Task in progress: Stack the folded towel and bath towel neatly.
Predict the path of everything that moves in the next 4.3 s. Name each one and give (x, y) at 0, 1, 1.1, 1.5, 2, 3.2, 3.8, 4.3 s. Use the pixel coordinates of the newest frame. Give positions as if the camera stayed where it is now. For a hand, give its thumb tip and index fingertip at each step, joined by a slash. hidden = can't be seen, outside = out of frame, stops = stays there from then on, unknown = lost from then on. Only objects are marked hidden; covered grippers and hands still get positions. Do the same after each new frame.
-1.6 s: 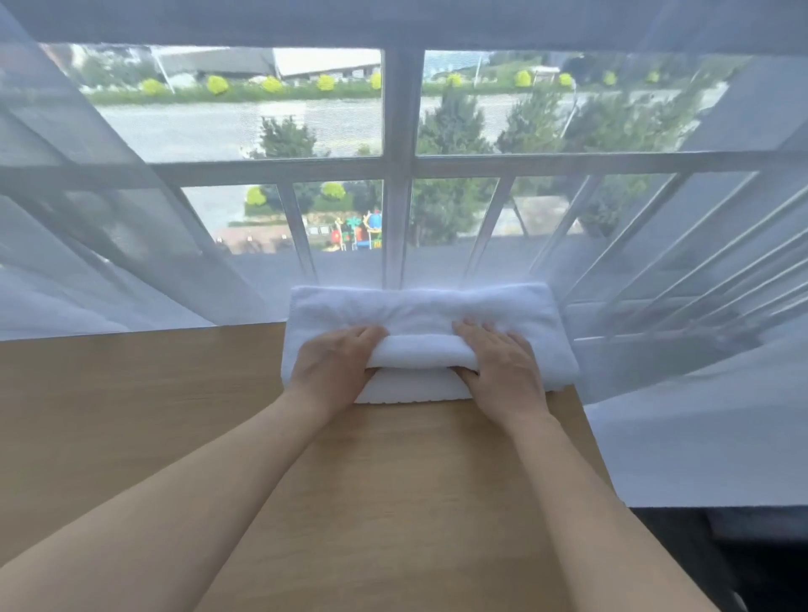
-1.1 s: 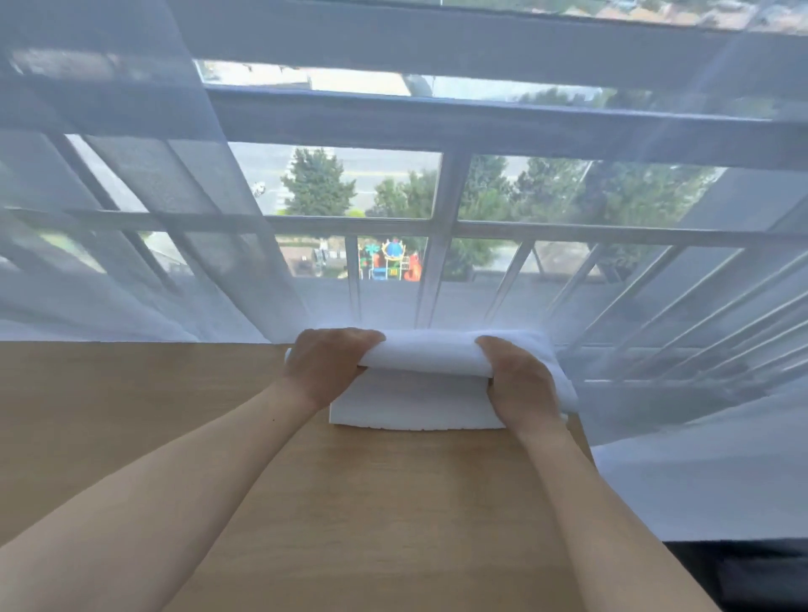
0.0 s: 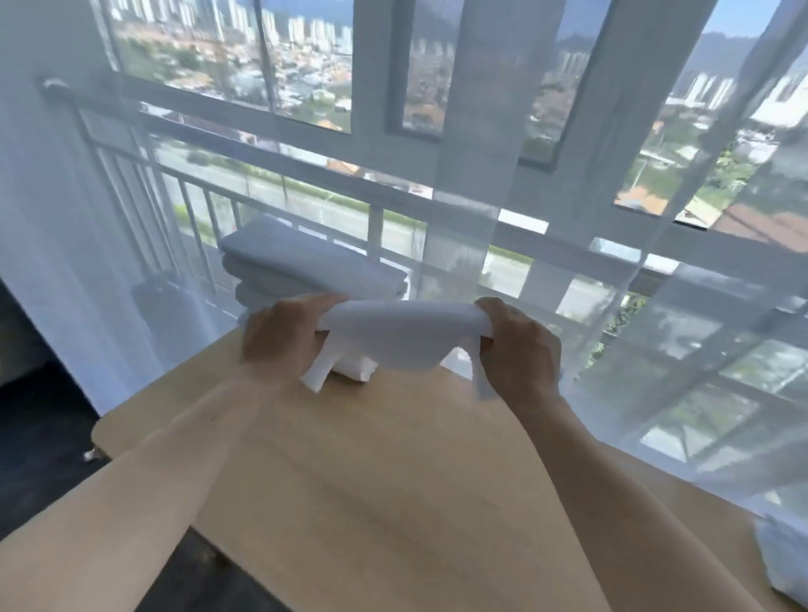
smooth white bath towel: (404, 331) (282, 234) (279, 238) (262, 222) (280, 228) (298, 230) (300, 246) (305, 253)
left hand: (330, 325)/(345, 295) (238, 258)/(254, 243) (241, 261)/(254, 244) (249, 228)/(252, 228) (245, 211)/(247, 212) (266, 211)/(260, 211) (286, 238)/(293, 229) (285, 241)/(293, 233)
right hand: (492, 338)/(479, 310) (372, 283)/(364, 265) (366, 299)/(361, 280) (339, 282)/(350, 275) (368, 269)/(376, 282) (400, 261)/(401, 267) (354, 259)/(372, 259) (365, 270)/(379, 268)

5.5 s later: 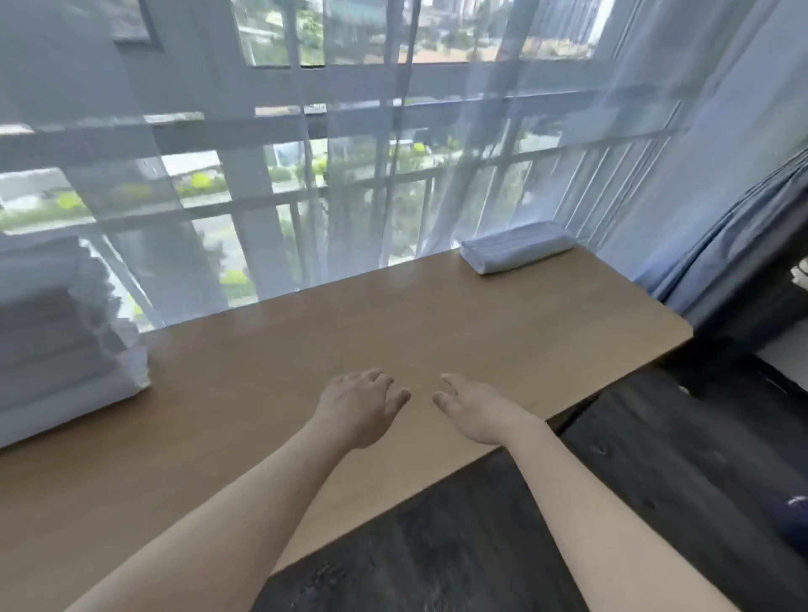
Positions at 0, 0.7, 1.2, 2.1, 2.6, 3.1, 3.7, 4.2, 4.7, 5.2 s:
ribbed white towel: (518, 247) (518, 247) (518, 247) (518, 250) (504, 260) (439, 299) (226, 342) outside outside outside
left hand: (407, 388)/(392, 374) (522, 311)/(503, 311) (517, 259)/(498, 263) (486, 241)/(461, 260) (479, 241)/(463, 260) (406, 284)/(384, 306) (64, 341)/(79, 380) outside outside outside
right hand: (434, 392)/(442, 371) (534, 322)/(533, 316) (557, 260)/(557, 263) (554, 228)/(563, 225) (532, 234)/(541, 247) (458, 252)/(460, 261) (238, 238)/(262, 254) (15, 122)/(65, 157) outside (31, 237)/(88, 245)

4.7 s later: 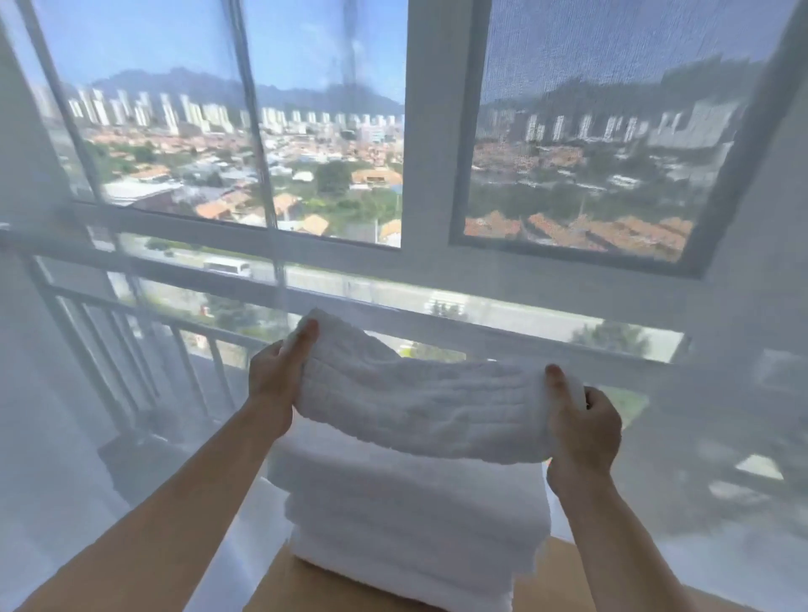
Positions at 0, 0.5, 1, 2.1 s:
ribbed white towel: (427, 404) (410, 442) (411, 449) (411, 454)
left hand: (315, 321)/(316, 349) (321, 382)/(309, 385) (316, 386)/(314, 386) (343, 416)/(347, 407)
right hand: (553, 369)/(555, 405) (516, 429)/(546, 449) (531, 445)/(552, 461) (519, 463)/(526, 447)

